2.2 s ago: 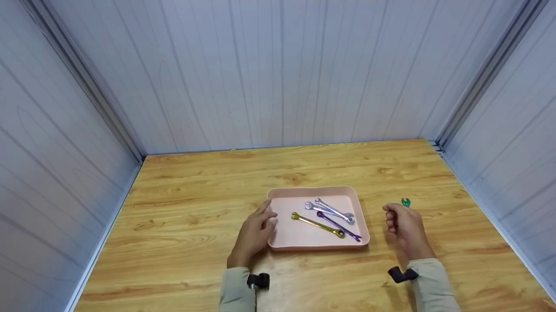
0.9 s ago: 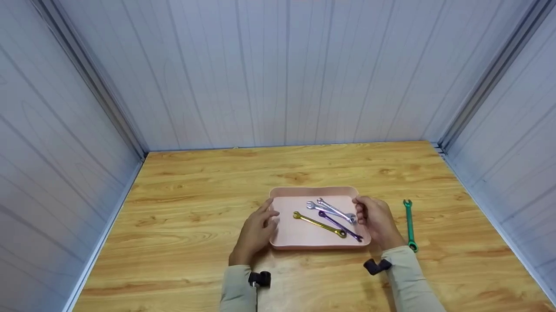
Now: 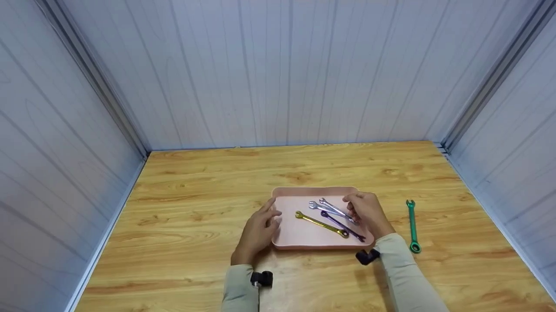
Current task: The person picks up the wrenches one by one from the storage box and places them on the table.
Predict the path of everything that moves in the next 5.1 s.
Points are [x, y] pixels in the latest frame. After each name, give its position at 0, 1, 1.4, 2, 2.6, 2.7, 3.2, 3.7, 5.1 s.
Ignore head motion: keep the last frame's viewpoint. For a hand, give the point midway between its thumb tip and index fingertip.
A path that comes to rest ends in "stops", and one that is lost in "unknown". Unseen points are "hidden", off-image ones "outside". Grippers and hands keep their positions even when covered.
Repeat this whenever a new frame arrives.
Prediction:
right hand: [342, 199] [339, 207] [339, 212] [330, 212] [327, 213] [328, 213] [329, 213] [330, 212] [331, 197]

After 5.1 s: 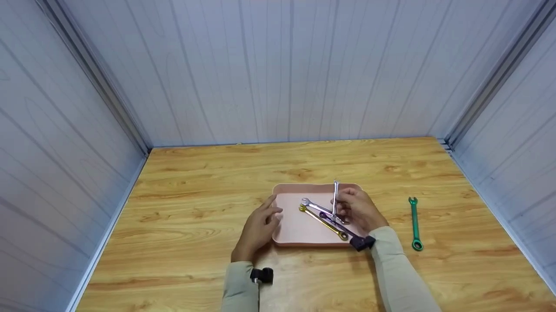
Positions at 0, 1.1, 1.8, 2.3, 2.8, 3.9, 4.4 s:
small silver combination wrench: [335, 200] [339, 192] [345, 194] [352, 195] [357, 197] [366, 201] [373, 205]
right hand: [333, 195] [338, 189] [345, 190] [351, 190] [356, 193] [366, 196] [372, 198]

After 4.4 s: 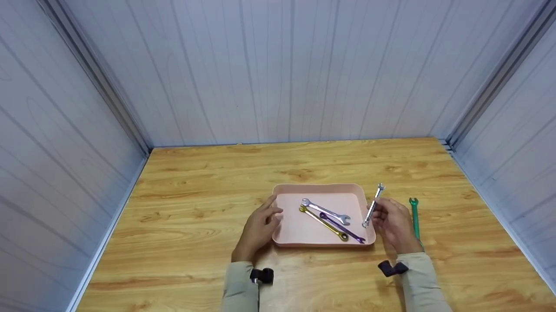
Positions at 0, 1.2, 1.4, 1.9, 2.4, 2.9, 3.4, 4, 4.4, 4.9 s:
small silver combination wrench: [374, 205] [397, 219] [401, 219] [406, 218] [410, 219] [415, 219] [425, 219] [420, 223] [419, 226] [411, 228]
right hand: [372, 199] [391, 210] [393, 210] [399, 209] [404, 210] [411, 211] [419, 212] [415, 216] stops

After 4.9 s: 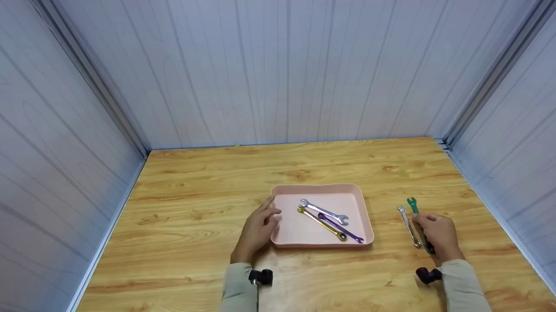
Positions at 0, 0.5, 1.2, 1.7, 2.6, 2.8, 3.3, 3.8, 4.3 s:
right hand: [409, 214] [409, 214] [404, 217] [408, 217] [416, 207] [411, 207] [397, 203] [379, 199] [356, 200]

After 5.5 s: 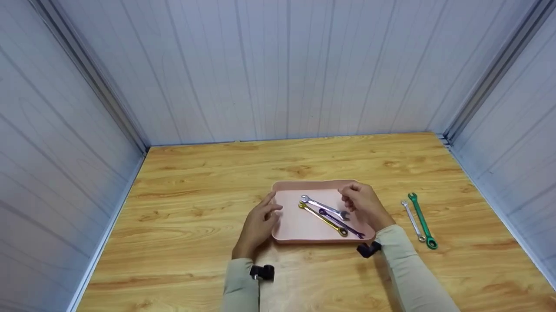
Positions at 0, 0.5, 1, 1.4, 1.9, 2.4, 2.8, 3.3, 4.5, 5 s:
large silver open-end wrench: [325, 207] [325, 207] [325, 207] [325, 207] [325, 207] [325, 206] [326, 207] [327, 207] [329, 198] [331, 197]
right hand: [337, 191] [327, 199] [324, 202] [323, 204] [323, 206] [323, 206] [324, 208] [325, 209] [328, 199] [328, 196]

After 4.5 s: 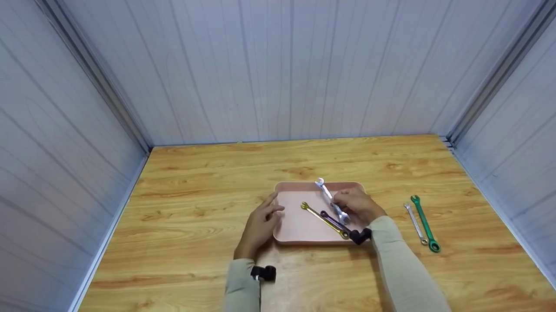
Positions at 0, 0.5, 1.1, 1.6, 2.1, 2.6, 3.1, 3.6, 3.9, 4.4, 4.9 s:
large silver open-end wrench: [332, 200] [333, 199] [336, 199] [338, 194] [339, 195] [341, 194] [348, 195] [355, 194] [361, 197] [366, 197] [370, 198]
right hand: [330, 201] [331, 198] [332, 195] [334, 189] [336, 191] [339, 190] [346, 191] [353, 189] [360, 191] [364, 191] [368, 192]

